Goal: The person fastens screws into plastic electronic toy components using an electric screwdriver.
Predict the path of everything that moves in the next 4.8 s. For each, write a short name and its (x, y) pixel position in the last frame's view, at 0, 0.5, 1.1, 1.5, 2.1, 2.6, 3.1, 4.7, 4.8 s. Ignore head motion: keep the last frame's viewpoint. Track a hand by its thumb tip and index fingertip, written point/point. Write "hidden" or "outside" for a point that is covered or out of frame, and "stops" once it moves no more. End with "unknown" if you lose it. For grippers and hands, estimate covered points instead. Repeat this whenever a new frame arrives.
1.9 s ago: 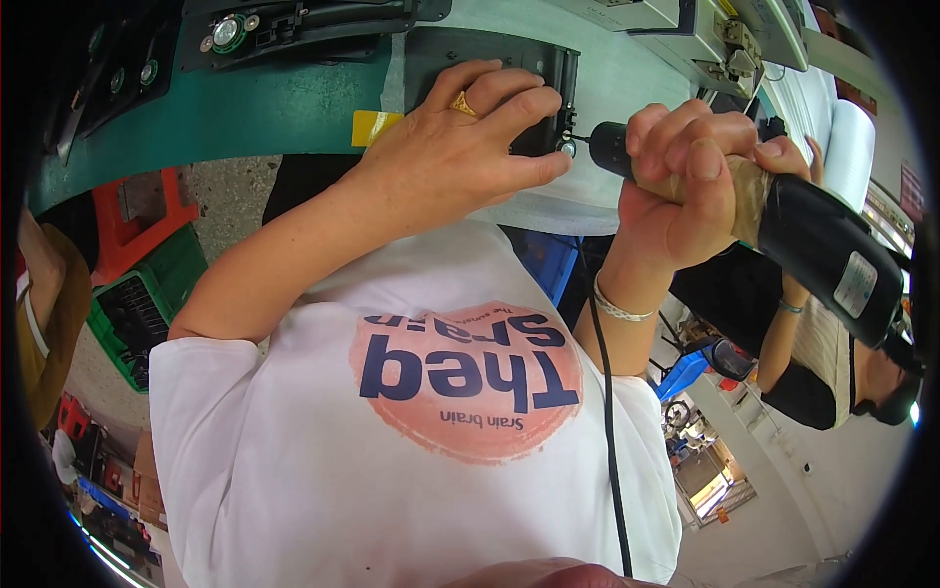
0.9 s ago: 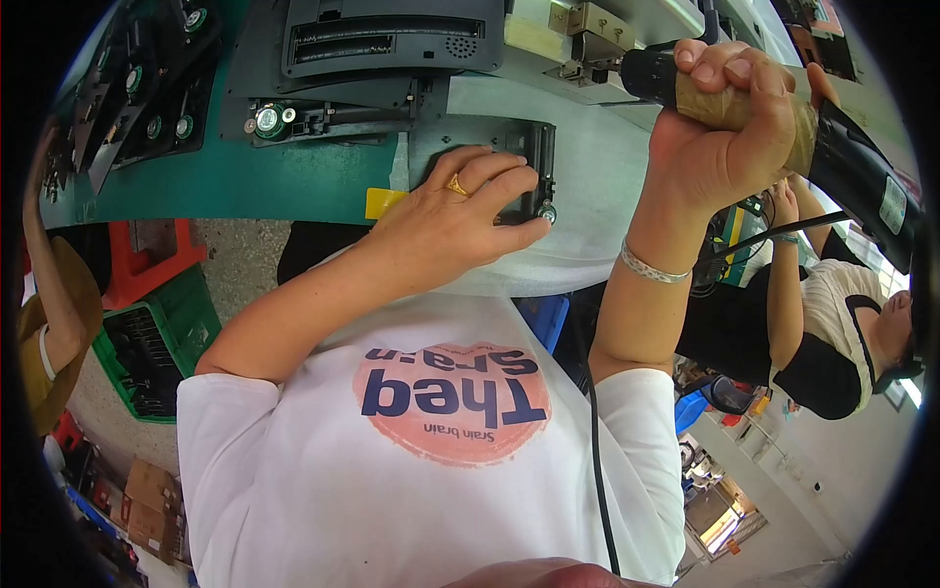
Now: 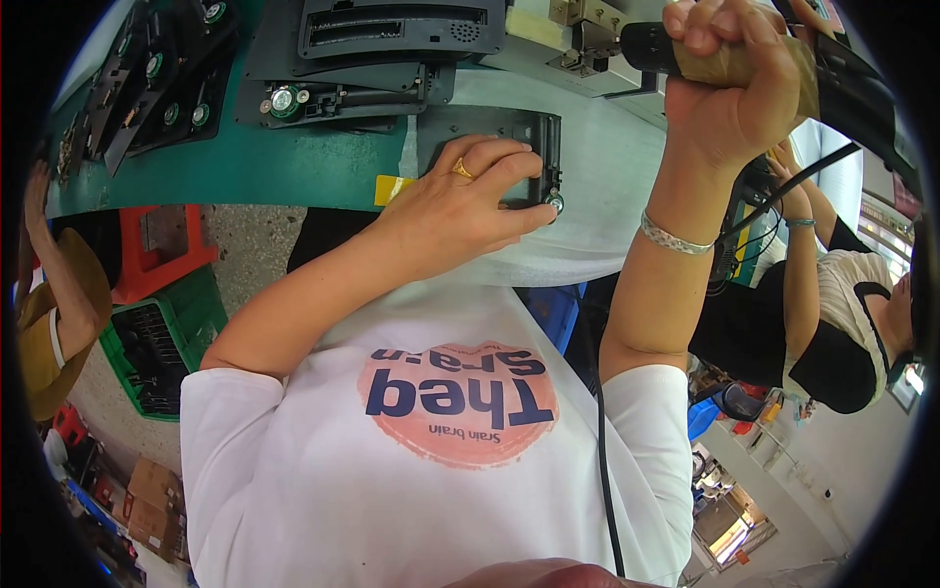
black electric screwdriver with taped grip: (778, 71) (770, 71) (768, 216) (725, 264) (707, 256) (700, 291) (709, 261) (817, 156) (816, 150)
left hand: (505, 236)/(544, 217) (504, 237)/(543, 217) (502, 233)/(536, 204) (503, 234)/(542, 212) (503, 233)/(541, 210) (506, 235)/(541, 218) (507, 236)/(543, 216) (488, 233)/(537, 195) (488, 232)/(538, 194)
right hand: (758, 7)/outside (749, 8)/outside (753, 187)/(787, 126) (695, 239)/(753, 187) (660, 234)/(731, 172) (644, 252)/(714, 230) (664, 216)/(737, 183) (798, 105)/(825, 85) (798, 98)/(824, 80)

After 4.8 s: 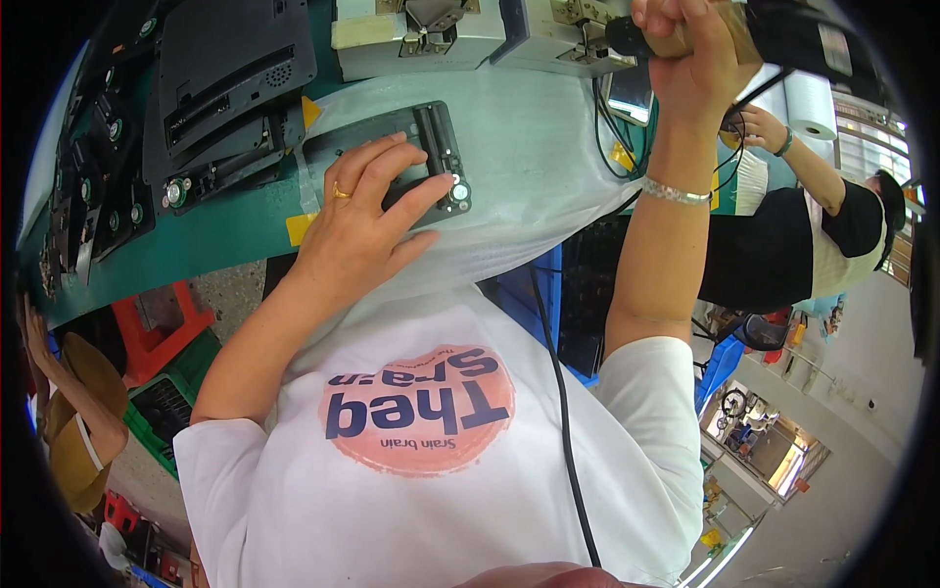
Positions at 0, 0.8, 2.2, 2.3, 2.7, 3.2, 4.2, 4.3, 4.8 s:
black electric screwdriver with taped grip: (743, 35) (622, 167) (496, 187) (494, 177) (608, 177) (759, 91) (722, 5) (726, 8) (546, 174)
left hand: (419, 236)/(447, 185) (387, 242)/(399, 215) (396, 237)/(397, 212) (397, 234)/(398, 209) (391, 238)/(388, 216) (390, 244)/(385, 220) (385, 242)/(383, 215) (387, 240)/(386, 202) (404, 230)/(393, 182)
right hand: outside (549, 150)/(609, 52) (410, 185)/(466, 100) (413, 177)/(465, 101) (536, 139)/(582, 60) (730, 37)/(772, 36) outside outside (432, 182)/(526, 33)

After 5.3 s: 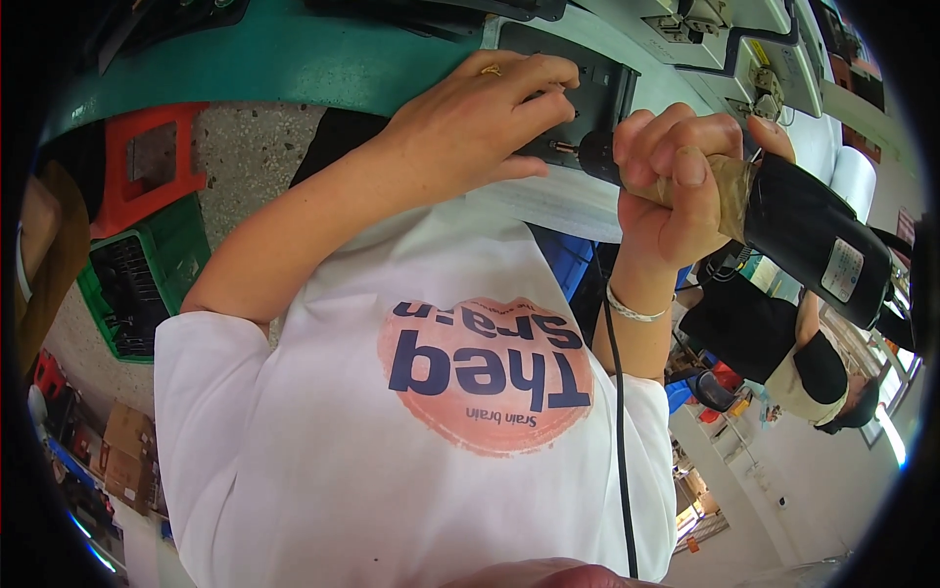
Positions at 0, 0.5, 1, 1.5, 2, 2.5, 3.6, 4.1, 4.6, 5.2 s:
black electric screwdriver with taped grip: (742, 198) (726, 218) (736, 194) (795, 221) (775, 202) (791, 255) (755, 238) (832, 236) (841, 187) (849, 144)
black plastic toy panel with small speaker: (558, 97) (562, 98) (569, 96) (554, 91) (576, 138) hidden outside stops
black plastic toy panel with small speaker: hidden hidden hidden hidden hidden hidden hidden hidden (578, 162) (560, 119)
left hand: (532, 163)/(559, 117) (535, 166)/(560, 120) (541, 155)/(570, 111) (533, 139)/(593, 69) (530, 256)/(647, 79) unknown
right hand: (678, 148)/(769, 114) (633, 159)/(736, 149) (660, 129)/(760, 116) (808, 206)/(822, 180) (748, 213)/(781, 213) (680, 152)/(704, 118) (738, 210)/(761, 217) (844, 254)/(859, 199) (866, 204)/(864, 147) unknown

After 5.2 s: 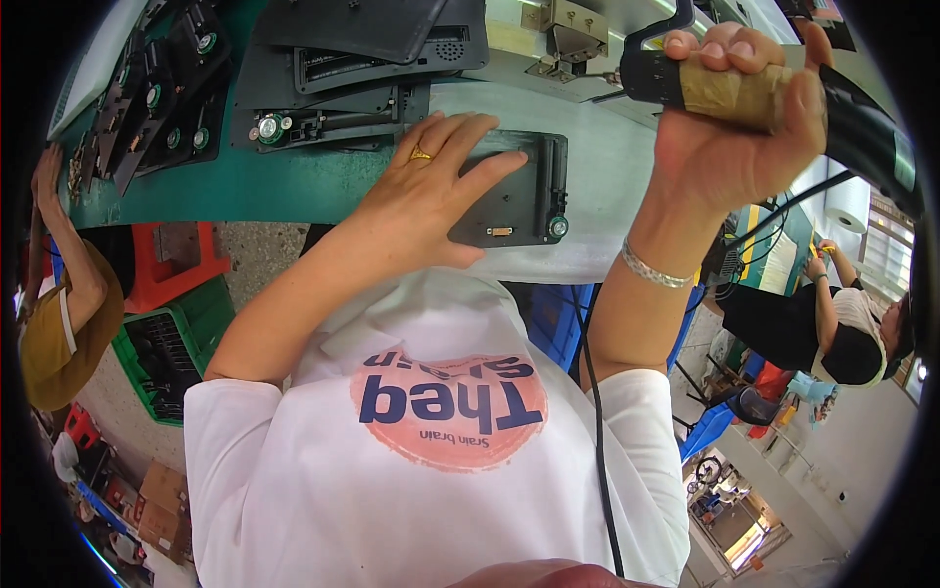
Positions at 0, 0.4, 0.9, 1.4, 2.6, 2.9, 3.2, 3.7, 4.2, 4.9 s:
black electric screwdriver with taped grip: (778, 103) (764, 78) (723, 35) (735, 226) (694, 239) (764, 185) (773, 114) (743, 47) (751, 214) (708, 274)
left hand: (467, 244)/(520, 159) (466, 247)/(518, 160) (464, 241)/(514, 157) (507, 271)/(551, 245) (512, 243)/(553, 237) (515, 243)/(550, 235) (516, 241)/(551, 235) (513, 242)/(546, 235) (514, 241)/(539, 221) (517, 243)/(546, 228)
right hand: (807, 97)/(812, 34) (733, 12)/outside outside (715, 210)/(766, 124) (623, 208)/(708, 172) (738, 142)/(786, 94) (766, 72)/(745, 61) outside (730, 199)/(773, 117) (683, 254)/(746, 190)

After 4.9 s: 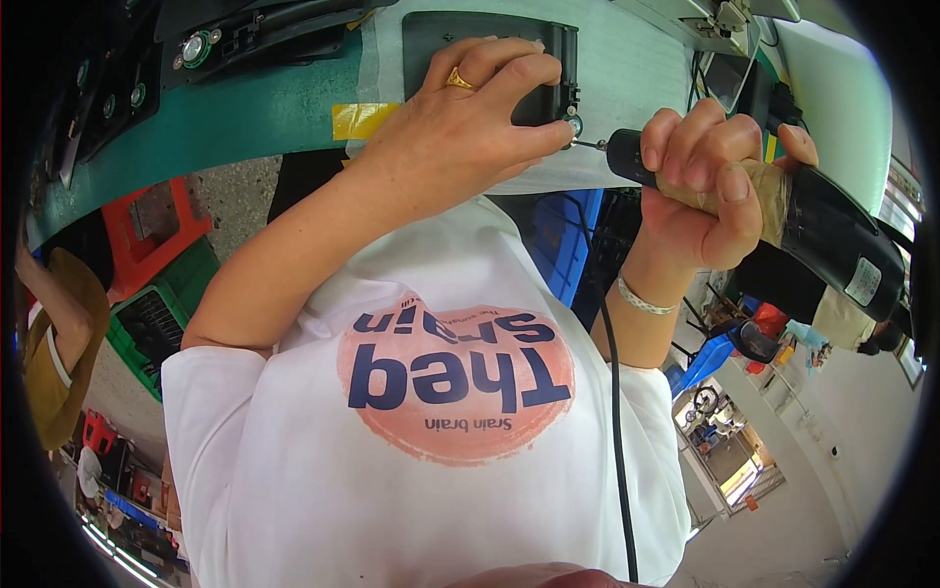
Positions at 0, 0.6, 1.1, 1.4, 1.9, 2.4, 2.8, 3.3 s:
black electric screwdriver with taped grip: (767, 206) (766, 208) (748, 212) (761, 198) (866, 180) (850, 121) (854, 86) (789, 178)
left hand: (522, 157)/(557, 139) (518, 152)/(557, 136) (522, 153)/(560, 139) (524, 152)/(564, 137) (511, 161)/(550, 138) (509, 158)/(547, 135) (503, 157)/(549, 123) (454, 159)/(494, 124)
right hand: (739, 178)/(806, 118) (736, 183)/(807, 120) (667, 174)/(779, 126) (687, 138)/(783, 114) unknown

